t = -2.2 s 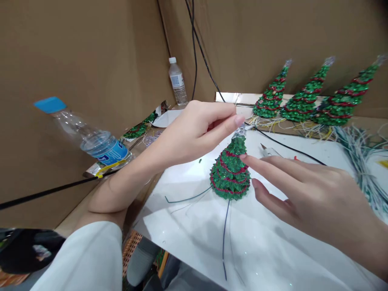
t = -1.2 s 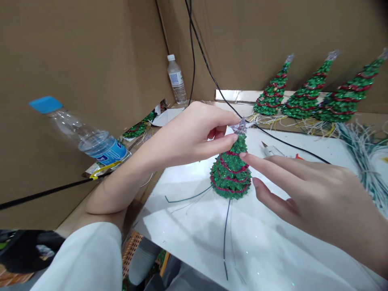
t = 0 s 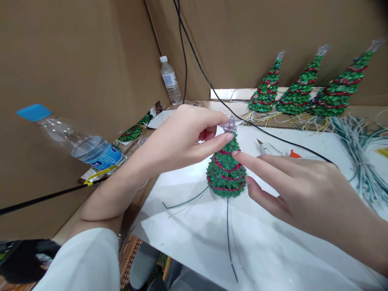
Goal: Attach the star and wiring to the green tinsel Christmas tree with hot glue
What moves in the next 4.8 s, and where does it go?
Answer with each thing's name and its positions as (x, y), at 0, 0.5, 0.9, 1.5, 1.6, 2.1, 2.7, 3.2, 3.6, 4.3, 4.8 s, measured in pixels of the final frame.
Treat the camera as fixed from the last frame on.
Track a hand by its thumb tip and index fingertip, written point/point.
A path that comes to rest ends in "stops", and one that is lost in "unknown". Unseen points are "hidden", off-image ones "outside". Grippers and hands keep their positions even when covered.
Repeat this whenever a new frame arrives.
clear star topper: (230, 126) (230, 125) (229, 125) (235, 124) (236, 122) (238, 121) (234, 124) stops
wooden-handled awl: hidden hidden hidden outside outside outside (364, 168) (351, 77) (346, 76) (321, 56) (312, 69)
left hand: (230, 135)/(214, 146) (227, 135)/(212, 146) (232, 133)/(215, 144) (233, 120)/(230, 128) (234, 118)/(232, 126) (237, 118)/(231, 126) (234, 120)/(228, 133) (233, 119)/(227, 129) stops
right hand: (252, 177)/(239, 159) (253, 176)/(238, 157) (253, 176)/(238, 158) (303, 157)/(294, 145) (334, 158)/(331, 151) outside/(379, 226) (325, 170)/(327, 176) (309, 79)/(341, 92) (303, 82)/(326, 91) (284, 65)/(308, 72) (280, 74)/(302, 74)

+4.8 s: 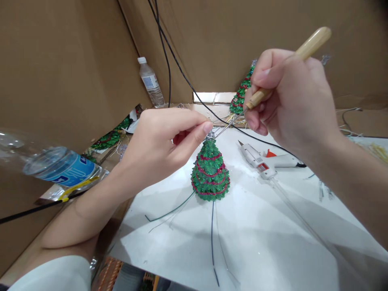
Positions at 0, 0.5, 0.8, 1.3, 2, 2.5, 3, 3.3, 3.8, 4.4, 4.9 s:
wooden-handled awl: (276, 82) (264, 77) (254, 74) (256, 76) (255, 80) (278, 81) (289, 86) (273, 90) (271, 83) (256, 70) (258, 67)
left hand: (211, 127)/(207, 138) (211, 127)/(208, 139) (210, 130)/(208, 139) (207, 143)/(210, 132) (207, 142)/(208, 130) (210, 154)/(211, 153) (208, 146)/(207, 141) (202, 140)/(205, 140) (205, 142)/(205, 139) (209, 141)/(205, 142) (208, 141)/(205, 141)
right hand: (249, 86)/(266, 88) (241, 79)/(256, 86) (230, 74)/(249, 80) (238, 73)/(255, 82) (238, 77)/(252, 87) (260, 77)/(277, 90) (273, 78)/(292, 90) (261, 81)/(279, 93) (258, 78)/(280, 90) (236, 54)/(259, 77) (238, 41)/(272, 74)

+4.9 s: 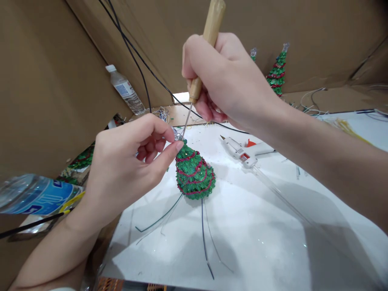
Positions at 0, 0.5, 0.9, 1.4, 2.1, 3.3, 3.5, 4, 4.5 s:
wooden-handled awl: (201, 70) (202, 69) (215, 71) (266, 76) (235, 103) (236, 107) (236, 107) (234, 107) (224, 106)
left hand: (176, 145)/(171, 146) (178, 149)/(168, 145) (172, 153)/(173, 156) (159, 144)/(157, 148) (170, 154)/(173, 162) (164, 141)/(172, 145) (164, 141)/(168, 150) (166, 142)/(168, 151) (175, 145)/(171, 141)
right hand: (170, 47)/(208, 76) (175, 54)/(202, 81) (186, 58)/(219, 82) (238, 69)/(257, 85) (220, 92)/(231, 108) (219, 101)/(233, 109) (218, 102)/(234, 109) (218, 103)/(230, 109) (210, 98)/(220, 114)

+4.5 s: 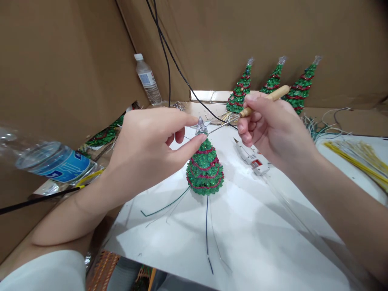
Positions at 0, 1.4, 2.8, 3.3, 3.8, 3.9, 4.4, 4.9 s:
wooden-handled awl: (258, 104) (272, 99) (271, 105) (265, 106) (262, 107) (260, 109) (255, 109) (262, 109)
left hand: (200, 134)/(197, 130) (195, 132)/(203, 120) (192, 132)/(202, 118) (193, 133)/(202, 119) (196, 131)/(200, 118) (196, 131)/(200, 118) (196, 132)/(201, 116) (196, 132)/(200, 112)
right hand: (245, 94)/(252, 112) (253, 89)/(259, 106) (248, 97)/(259, 116) (245, 97)/(257, 114) (243, 103)/(252, 116) (243, 102)/(251, 116) (240, 107)/(247, 118) (243, 110)/(251, 119)

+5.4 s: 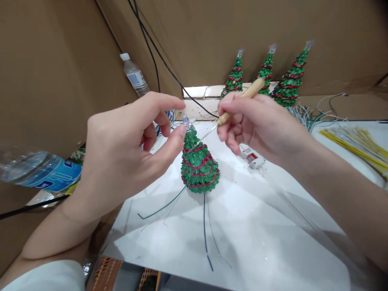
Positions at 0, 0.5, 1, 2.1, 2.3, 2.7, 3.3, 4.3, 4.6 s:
wooden-handled awl: (234, 108) (250, 103) (248, 101) (246, 102) (245, 102) (241, 105) (240, 107) (256, 97) (249, 103)
left hand: (181, 132)/(183, 111) (179, 131)/(182, 111) (181, 131)/(189, 114) (182, 133)/(189, 115) (182, 132)/(187, 115) (182, 133)/(188, 114) (189, 149)/(191, 138) unknown
right hand: (224, 103)/(231, 116) (230, 104)/(236, 111) (230, 101)/(234, 109) (231, 101)/(235, 108) (232, 99)/(236, 107) (226, 102)/(231, 111) (228, 101)/(234, 115) (235, 89)/(245, 107) (228, 103)/(242, 115)

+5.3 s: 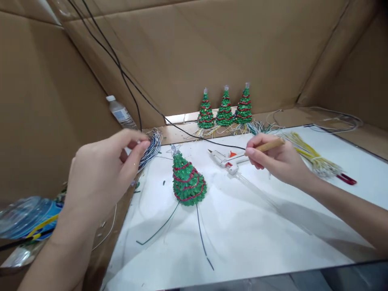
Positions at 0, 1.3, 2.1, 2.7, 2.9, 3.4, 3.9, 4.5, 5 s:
green Christmas tree with red garland and wires: (187, 180) (187, 187) (182, 192) (183, 189) (183, 190) (183, 189) (184, 189) (187, 187) (185, 185)
clear star topper: (175, 150) (177, 154) (174, 159) (177, 156) (176, 156) (176, 156) (178, 155) stops
wooden-handled awl: (261, 149) (290, 155) (294, 153) (293, 154) (292, 154) (292, 155) (290, 156) (264, 184) hidden
left hand: (147, 146)/(145, 146) (175, 154)/(178, 150) (178, 168)/(180, 159) (179, 155)/(177, 158) (178, 158)/(179, 159) (179, 159)/(178, 159) (179, 160)/(177, 161) (181, 157)/(177, 161) (177, 158)/(175, 161)
right hand: (245, 153)/(249, 155) (275, 152)/(278, 157) (277, 154)/(280, 156) (275, 155)/(279, 157) (276, 155)/(280, 158) (275, 155)/(279, 157) (277, 157)/(278, 157) (260, 182)/(258, 180) unknown

